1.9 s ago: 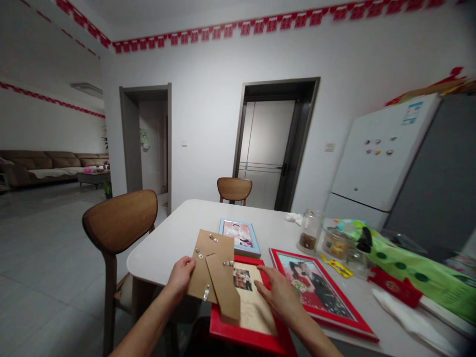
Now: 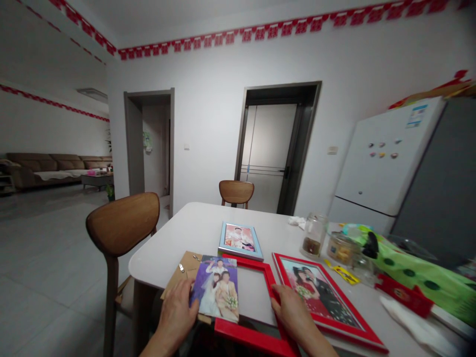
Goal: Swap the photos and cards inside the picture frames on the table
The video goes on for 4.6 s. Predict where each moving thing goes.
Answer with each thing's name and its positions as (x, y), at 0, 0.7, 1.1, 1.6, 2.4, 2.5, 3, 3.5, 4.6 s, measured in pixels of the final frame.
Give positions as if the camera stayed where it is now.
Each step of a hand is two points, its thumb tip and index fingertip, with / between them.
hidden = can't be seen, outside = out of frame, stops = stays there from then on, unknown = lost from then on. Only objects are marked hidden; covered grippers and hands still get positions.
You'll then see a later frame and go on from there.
red picture frame: (253, 300) (252, 299) (254, 301) (254, 301) (253, 298) (253, 297) (253, 297) (253, 297) (244, 288)
brown backing board of red frame: (186, 278) (186, 278) (186, 278) (186, 278) (186, 278) (191, 280) (200, 276) (256, 293) (244, 287)
purple wedding photo with cream card: (216, 287) (216, 277) (237, 262) (262, 295) (252, 296) (250, 295) (252, 296) (252, 296) hidden
left hand: (193, 298)/(197, 280) (211, 297)/(223, 283) (218, 266)/(221, 257) (240, 329)/(237, 292) (215, 336)/(223, 297) (191, 323)/(200, 285) (185, 290)/(193, 271) (252, 325)/(253, 304) (239, 342)/(234, 295)
right hand: (276, 297)/(270, 291) (271, 299)/(265, 286) (252, 277)/(246, 275) (274, 277)/(265, 274) (260, 281)/(261, 279) (248, 280)/(246, 276) (206, 292)/(208, 271) (272, 318)/(266, 300) (249, 345)/(238, 321)

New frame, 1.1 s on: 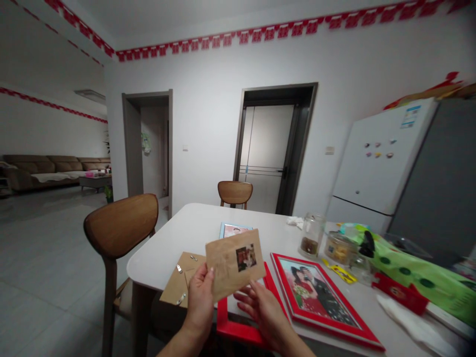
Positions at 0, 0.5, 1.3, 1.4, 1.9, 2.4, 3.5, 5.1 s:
red picture frame: (251, 302) (251, 302) (252, 299) (252, 298) (252, 298) (252, 298) (243, 289) (242, 292)
brown backing board of red frame: (184, 282) (184, 282) (184, 282) (189, 282) (199, 277) (254, 294) (242, 288) (236, 294)
purple wedding photo with cream card: (235, 263) (261, 296) (251, 296) (249, 296) (251, 297) (251, 297) hidden hidden
left hand: (216, 267)/(219, 258) (238, 331)/(235, 293) (214, 338)/(221, 299) (190, 325)/(199, 287) (184, 292)/(192, 272) (251, 326)/(252, 305) (238, 343)/(233, 297) (240, 353)/(233, 307)
right hand: (251, 277)/(244, 276) (272, 277)/(264, 275) (258, 282)/(260, 280) (246, 281)/(245, 277) (205, 293)/(207, 272) (271, 319)/(265, 301) (248, 346)/(236, 322) (234, 271)/(233, 273)

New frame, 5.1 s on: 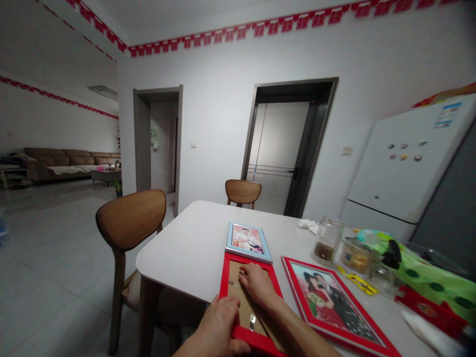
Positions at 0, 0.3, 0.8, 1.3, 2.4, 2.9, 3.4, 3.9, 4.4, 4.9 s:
red picture frame: (253, 296) (252, 298) (259, 302) (266, 267) (331, 298) (336, 299) stops
brown backing board of red frame: (248, 297) (249, 299) (257, 303) hidden hidden hidden hidden hidden hidden hidden
light blue picture frame: (248, 240) (248, 240) (248, 240) (248, 240) (248, 240) (248, 240) (247, 249) (264, 265) (252, 305) (255, 306)
brown backing board of blue frame: hidden hidden hidden hidden hidden hidden hidden (264, 264) (252, 303) (253, 304)
left hand: outside/(243, 310) outside/(242, 310) (256, 349)/(259, 321) (273, 298)/(268, 281) unknown
right hand: (243, 273)/(242, 275) (246, 266)/(248, 269) (264, 270)/(261, 274) (268, 293)/(258, 281) (368, 313)/(357, 302) (266, 265)/(265, 257) (245, 265)/(242, 261) (286, 267)/(269, 259) (280, 310)/(274, 293) (274, 298)/(267, 298)

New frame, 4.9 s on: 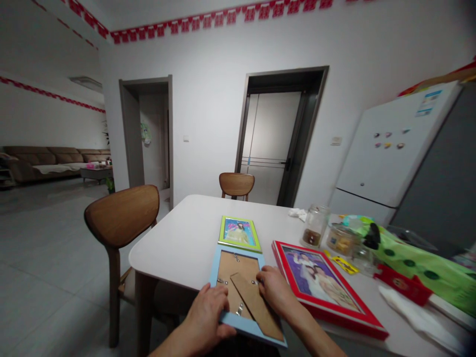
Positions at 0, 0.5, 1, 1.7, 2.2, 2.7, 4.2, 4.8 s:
light blue picture frame: (245, 292) (241, 287) (241, 287) (242, 285) (241, 284) (242, 283) (247, 271) (237, 278)
brown backing board of blue frame: (243, 290) (240, 285) (240, 284) (241, 283) (241, 285) (240, 281) (183, 266) (183, 266)
pink wedding photo with cream card: hidden hidden hidden hidden hidden hidden (240, 259) (205, 271)
left hand: (234, 340)/(234, 312) (233, 337)/(229, 310) (234, 338)/(228, 312) (236, 342)/(230, 309) (238, 342)/(231, 309) (235, 338)/(231, 309) (258, 293)/(248, 255) (185, 275)/(187, 264)
right hand: (263, 283)/(257, 283) (245, 307)/(235, 303) (231, 287)/(226, 284) (229, 265)/(229, 263) (236, 259)/(234, 256) (245, 292)/(240, 279) (257, 253)/(260, 241) (267, 278)/(262, 267)

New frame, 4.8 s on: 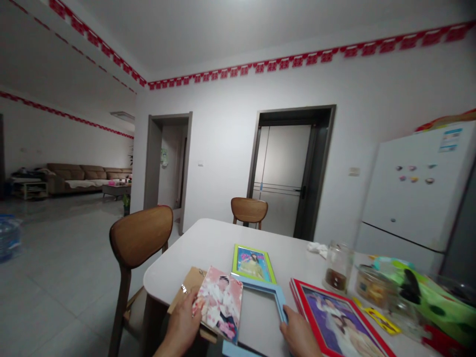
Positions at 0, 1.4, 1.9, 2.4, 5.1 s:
pink wedding photo with cream card: (220, 302) (265, 321) (261, 315) stops
left hand: (200, 305)/(202, 293) outside/(254, 335) unknown
right hand: (287, 322)/(281, 308) (283, 317)/(282, 297) (276, 310)/(276, 300) (273, 316)/(268, 303) (389, 309)/(369, 297)

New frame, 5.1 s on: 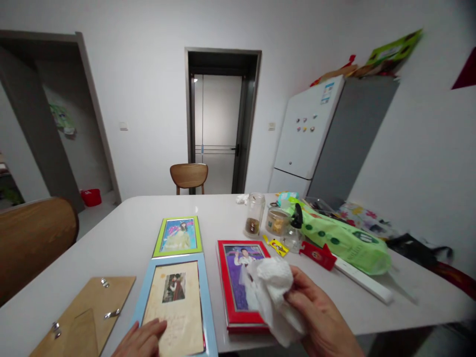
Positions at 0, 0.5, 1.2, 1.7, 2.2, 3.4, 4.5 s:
light blue picture frame: (176, 305) (176, 305) (166, 322) (160, 327) (148, 347) (148, 347) (147, 342)
brown backing board of blue frame: (83, 317) (77, 329) (66, 349) (66, 349) (64, 354) (158, 335) (152, 334)
white tissue: (274, 296) (320, 285) (326, 300) stops
right hand: (278, 285)/(264, 267) (318, 274)/(310, 261) (186, 326)/(185, 321) (181, 333)/(187, 337) (170, 306)/(174, 304) outside/(181, 336) outside

